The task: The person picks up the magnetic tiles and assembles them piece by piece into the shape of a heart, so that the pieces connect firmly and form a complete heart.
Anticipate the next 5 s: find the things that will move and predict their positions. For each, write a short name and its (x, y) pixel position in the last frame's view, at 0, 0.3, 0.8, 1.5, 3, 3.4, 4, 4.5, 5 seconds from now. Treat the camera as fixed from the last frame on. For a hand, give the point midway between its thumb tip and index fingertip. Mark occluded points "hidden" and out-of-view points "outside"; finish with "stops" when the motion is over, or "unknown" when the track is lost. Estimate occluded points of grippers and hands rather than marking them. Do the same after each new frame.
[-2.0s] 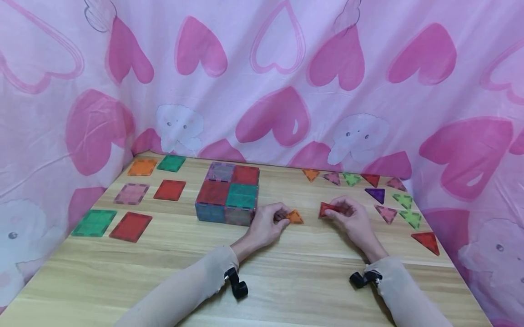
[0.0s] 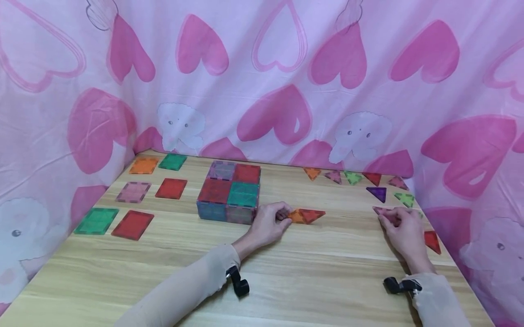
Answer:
orange triangle tile: (296, 216) (296, 216) (297, 217) (306, 216) (279, 178) stops
red triangle tile: (311, 215) (311, 215) (311, 215) (322, 215) (289, 181) stops
pink triangle tile: (382, 213) (376, 216) (343, 220) (333, 218) (298, 192) stops
pink triangle tile: (334, 176) (334, 176) (334, 176) (334, 176) (334, 176) (333, 176) (335, 180) (319, 218) (307, 227)
left hand: (294, 219) (294, 219) (294, 219) (293, 220) (292, 219) (293, 220) (294, 219) (300, 224) (306, 228)
right hand: (387, 218) (382, 216) (345, 219) (331, 221) (306, 180) (335, 179) (340, 187) (330, 226) (330, 214)

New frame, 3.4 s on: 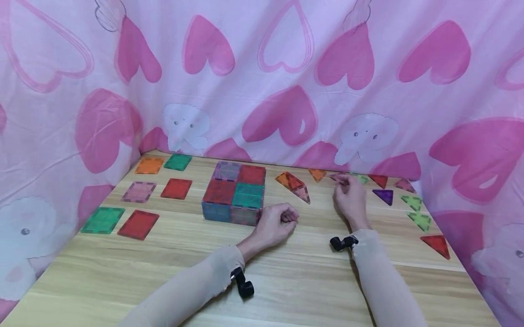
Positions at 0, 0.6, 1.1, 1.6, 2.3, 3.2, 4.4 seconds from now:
pink triangle tile: (339, 178) (341, 182) (324, 220) (312, 229) (305, 230) (302, 224) (302, 224)
orange triangle tile: (318, 174) (318, 174) (318, 174) (318, 174) (318, 174) (327, 187) (317, 222)
left hand: (298, 222) (299, 221) (305, 226) (311, 230) (308, 232) (304, 226) (305, 227)
right hand: (341, 181) (345, 189) (335, 228) (335, 216) (325, 187) (329, 191) (319, 223)

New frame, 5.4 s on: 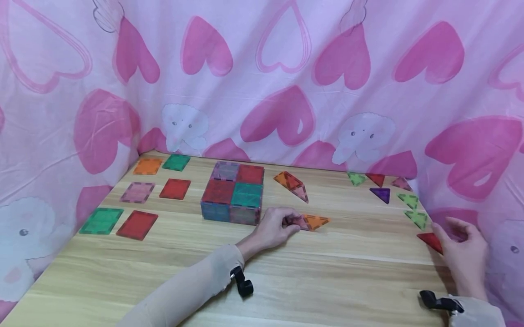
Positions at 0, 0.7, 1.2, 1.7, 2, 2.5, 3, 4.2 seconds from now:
pink triangle tile: (300, 223) (300, 222) (300, 221) (300, 222) (302, 221) (332, 212) (325, 197) (296, 174)
orange triangle tile: (314, 222) (314, 222) (314, 222) (314, 222) (318, 221) (346, 215) (336, 201) (307, 176)
red triangle tile: (431, 241) (409, 238) (356, 235) (332, 225) (334, 225) (360, 223) (348, 210) (316, 185)
right hand: (445, 221) (415, 235) (355, 231) (319, 227) (321, 227) (352, 224) (343, 211) (318, 183)

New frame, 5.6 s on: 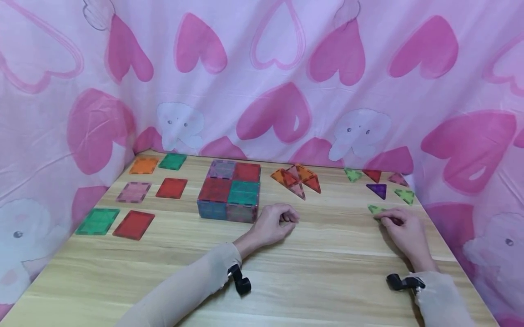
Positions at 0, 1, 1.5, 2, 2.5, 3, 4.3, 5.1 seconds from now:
light green triangle tile: (378, 212) (330, 223) (320, 225) (307, 233) (304, 236) (297, 223) stops
purple triangle tile: (377, 190) (377, 190) (377, 190) (375, 190) (371, 196) (373, 197) (312, 222) (314, 221)
left hand: (298, 223) (313, 231) (314, 231) (309, 238) (313, 240) (308, 229) (303, 229) (303, 229)
right hand: (382, 217) (372, 199) (389, 192) (383, 195) (376, 199) (379, 195) (318, 226) (352, 198)

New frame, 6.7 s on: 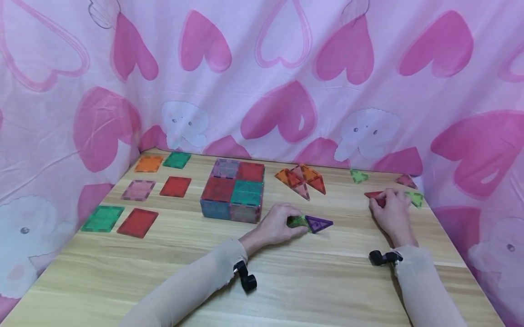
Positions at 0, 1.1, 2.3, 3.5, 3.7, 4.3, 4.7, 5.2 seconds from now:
light green triangle tile: (299, 222) (299, 221) (299, 221) (279, 189) stops
purple triangle tile: (318, 223) (318, 223) (318, 223) (289, 193) stops
red triangle tile: (375, 197) (361, 219) (331, 231) (298, 204) stops
left hand: (308, 230) (306, 230) (307, 229) (299, 236) stops
right hand: (378, 200) (359, 222) (334, 236) (301, 210) (298, 208) (313, 220) (347, 204) (361, 182)

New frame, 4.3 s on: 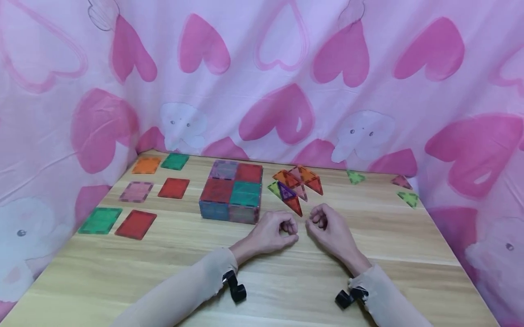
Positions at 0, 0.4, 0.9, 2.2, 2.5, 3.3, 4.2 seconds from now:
light green triangle tile: (355, 177) (355, 177) (354, 177) (317, 233) (317, 235) (320, 236) (306, 244)
light green triangle tile: (409, 198) (409, 198) (409, 198) (409, 198) (409, 198) (409, 196) (383, 214)
left hand: (298, 237) (299, 237) (301, 237) (302, 238) (302, 238) (311, 245) (308, 249)
right hand: (311, 220) (344, 204) (358, 183) (322, 247) (330, 232) (417, 197) (382, 213)

